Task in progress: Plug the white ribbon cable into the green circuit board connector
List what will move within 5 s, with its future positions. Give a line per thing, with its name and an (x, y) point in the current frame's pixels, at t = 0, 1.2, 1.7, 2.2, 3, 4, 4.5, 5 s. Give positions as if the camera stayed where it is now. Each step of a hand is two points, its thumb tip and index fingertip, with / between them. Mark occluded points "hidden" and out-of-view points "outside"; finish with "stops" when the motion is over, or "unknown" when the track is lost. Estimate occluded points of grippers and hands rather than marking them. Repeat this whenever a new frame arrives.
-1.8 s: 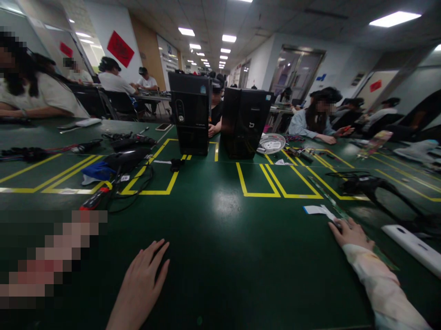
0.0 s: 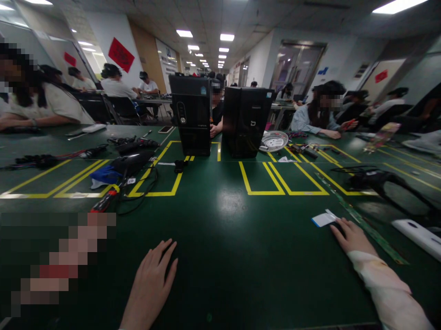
long green circuit board: (351, 212) (351, 212) (351, 212) (351, 212) (355, 216) (352, 216) (351, 216) (321, 215)

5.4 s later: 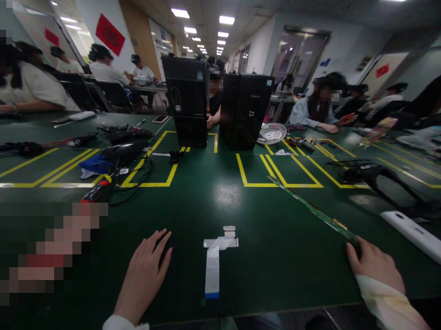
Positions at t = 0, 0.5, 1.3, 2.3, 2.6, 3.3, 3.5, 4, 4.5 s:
white ribbon cable: (214, 255) (214, 255) (214, 255) (214, 255) (229, 241) (225, 238) (225, 237) stops
long green circuit board: (317, 212) (283, 208) (223, 201) (201, 214) stops
left hand: (171, 251)/(170, 232) (171, 251)/(169, 232) (171, 251)/(170, 232) (175, 252)/(173, 233) (228, 266)/(233, 243) (228, 258)/(232, 235) (227, 258)/(231, 235) (227, 255)/(228, 231) (227, 253)/(228, 230)

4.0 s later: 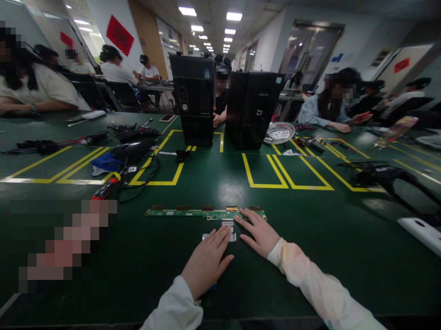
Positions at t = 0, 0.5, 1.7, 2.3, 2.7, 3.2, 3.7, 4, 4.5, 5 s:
white ribbon cable: (229, 237) (230, 235) (230, 235) (231, 234) (212, 244) (212, 243) (216, 242) (247, 237) (291, 234) (329, 219)
long green circuit board: (206, 214) (207, 214) hidden (207, 213) (209, 212) (205, 213) (215, 213) (256, 214) (315, 229) (356, 223)
left hand: (232, 256)/(234, 232) (232, 254)/(234, 231) (231, 253)/(234, 229) (229, 248)/(236, 225) (191, 261)/(194, 234) (180, 257)/(183, 237) stops

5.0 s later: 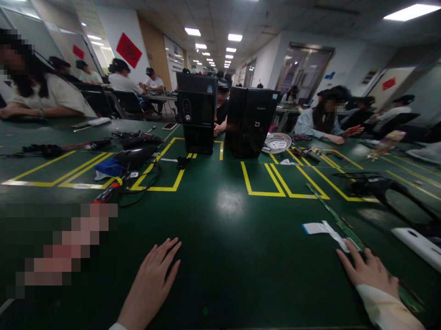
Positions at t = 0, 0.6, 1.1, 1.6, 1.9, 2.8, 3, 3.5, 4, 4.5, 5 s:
white ribbon cable: (325, 228) (335, 214) (336, 212) (336, 217) (336, 221) (258, 219) (244, 232) (213, 260) (221, 253) stops
long green circuit board: (347, 230) (358, 219) (357, 216) (362, 220) (362, 220) (362, 220) (362, 220) (362, 220) (362, 220) (362, 220) (346, 223)
right hand: (341, 251)/(348, 241) (345, 224)/(353, 225) (346, 222)/(352, 225) unknown

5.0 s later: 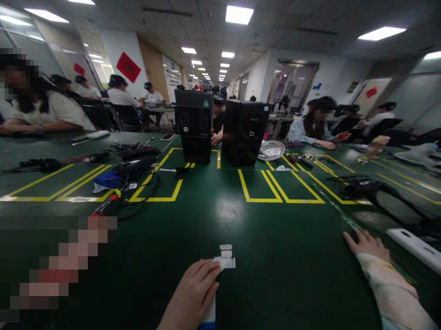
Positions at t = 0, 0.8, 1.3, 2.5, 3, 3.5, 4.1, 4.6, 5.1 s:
long green circuit board: (341, 226) (319, 232) (302, 227) (205, 236) (202, 239) (204, 237) stops
left hand: (215, 285)/(224, 267) (216, 285)/(224, 266) (216, 285)/(223, 267) (216, 284)/(225, 267) (219, 289)/(229, 271) (232, 282)/(234, 260) (233, 280)/(234, 257) (234, 277)/(235, 256) (236, 280)/(233, 257)

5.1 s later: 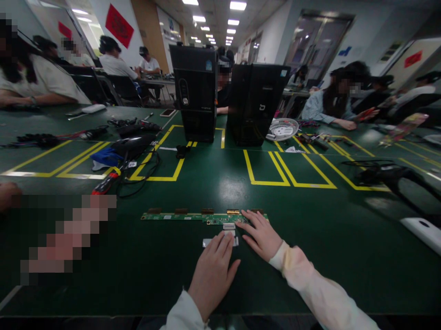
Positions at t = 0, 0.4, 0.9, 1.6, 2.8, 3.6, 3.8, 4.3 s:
left hand: (237, 259)/(235, 238) (238, 259)/(236, 238) (237, 257)/(236, 238) (231, 256)/(236, 239) (237, 258)/(236, 236) (233, 256)/(237, 235) (232, 255)/(238, 235) (228, 251)/(237, 235)

